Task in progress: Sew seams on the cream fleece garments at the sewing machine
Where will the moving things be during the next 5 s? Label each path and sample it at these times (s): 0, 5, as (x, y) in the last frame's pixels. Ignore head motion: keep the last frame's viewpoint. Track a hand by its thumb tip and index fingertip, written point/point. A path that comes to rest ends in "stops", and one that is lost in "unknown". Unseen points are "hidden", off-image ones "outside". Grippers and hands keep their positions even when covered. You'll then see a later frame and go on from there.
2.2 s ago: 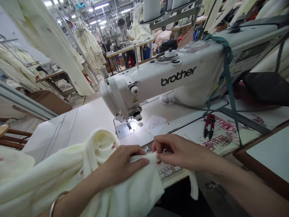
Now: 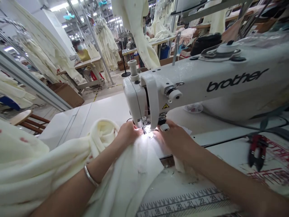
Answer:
left hand: (140, 130)/(136, 134) outside

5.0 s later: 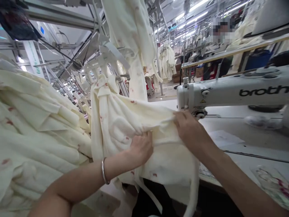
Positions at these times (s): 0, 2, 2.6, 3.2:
cream fleece garment: (138, 133) (151, 123) (151, 126) (153, 123)
left hand: (152, 145)/(147, 136) (185, 148)/(185, 148) (199, 151)/(195, 147) (198, 145)/(196, 147)

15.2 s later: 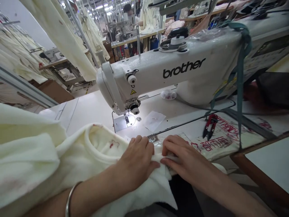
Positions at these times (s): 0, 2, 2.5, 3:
cream fleece garment: (81, 166) hidden hidden (84, 150)

